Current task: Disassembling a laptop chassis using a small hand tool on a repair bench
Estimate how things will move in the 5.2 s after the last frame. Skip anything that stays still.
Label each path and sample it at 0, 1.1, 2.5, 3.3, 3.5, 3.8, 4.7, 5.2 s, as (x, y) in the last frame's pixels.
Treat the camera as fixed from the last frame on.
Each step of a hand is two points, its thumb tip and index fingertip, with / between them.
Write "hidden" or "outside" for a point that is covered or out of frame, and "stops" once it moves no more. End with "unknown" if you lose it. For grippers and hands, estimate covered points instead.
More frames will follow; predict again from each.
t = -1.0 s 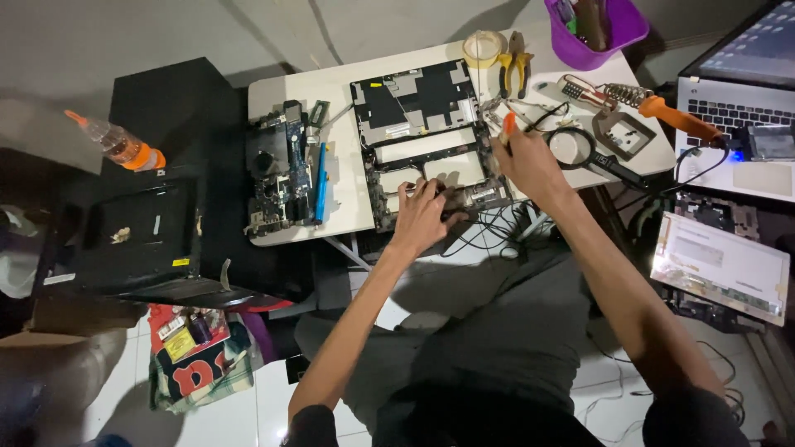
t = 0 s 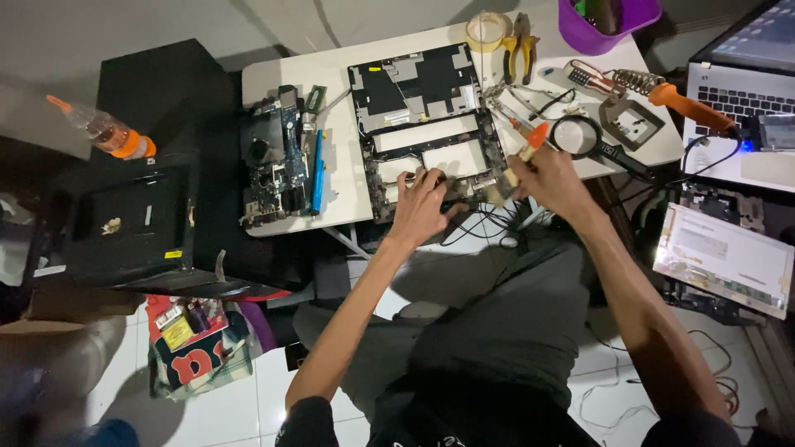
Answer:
small paintbrush with orange-tipped handle: (523, 156) (519, 157) (441, 168) (438, 180) (437, 180) (439, 181) (429, 182) (399, 167)
left hand: (464, 206)/(447, 190) (464, 205)/(446, 192) (407, 214)/(366, 171) (410, 215)/(368, 171) (410, 214)/(368, 170) (409, 214)/(367, 170) (412, 217)/(366, 171) (410, 216)/(341, 174)
right hand: (502, 165)/(520, 179) (512, 158)/(524, 171) (432, 167)/(449, 177) (438, 187)/(453, 181) (444, 188)/(461, 182) (447, 189)/(444, 182) (435, 191)/(443, 188) (398, 177)/(419, 183)

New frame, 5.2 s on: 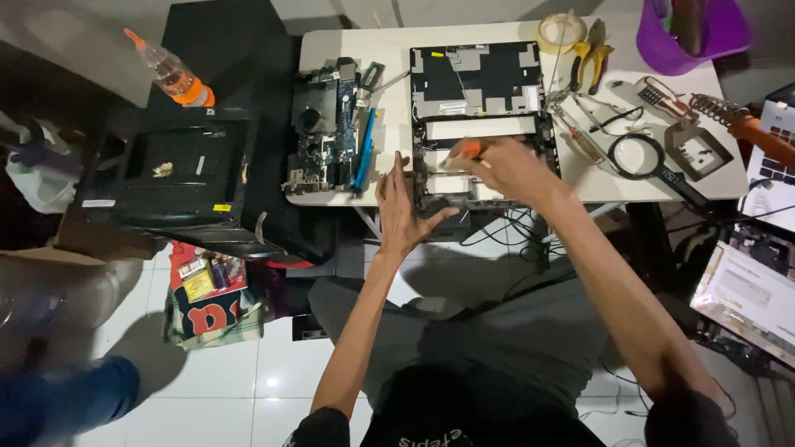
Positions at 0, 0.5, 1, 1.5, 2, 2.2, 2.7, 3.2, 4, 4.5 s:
small paintbrush with orange-tipped handle: (461, 155) (460, 158) (480, 132) (447, 131) (525, 123) (494, 128) (492, 113) (433, 100) (430, 159) (430, 175)
right hand: (458, 165)/(476, 175) (462, 169)/(479, 177) (472, 137)/(498, 151) (448, 137)/(453, 140) (526, 131)/(537, 127) (499, 137)/(511, 138) (485, 124)/(507, 127) (422, 101)/(440, 113) (422, 158)/(443, 177) (429, 181)/(449, 184)

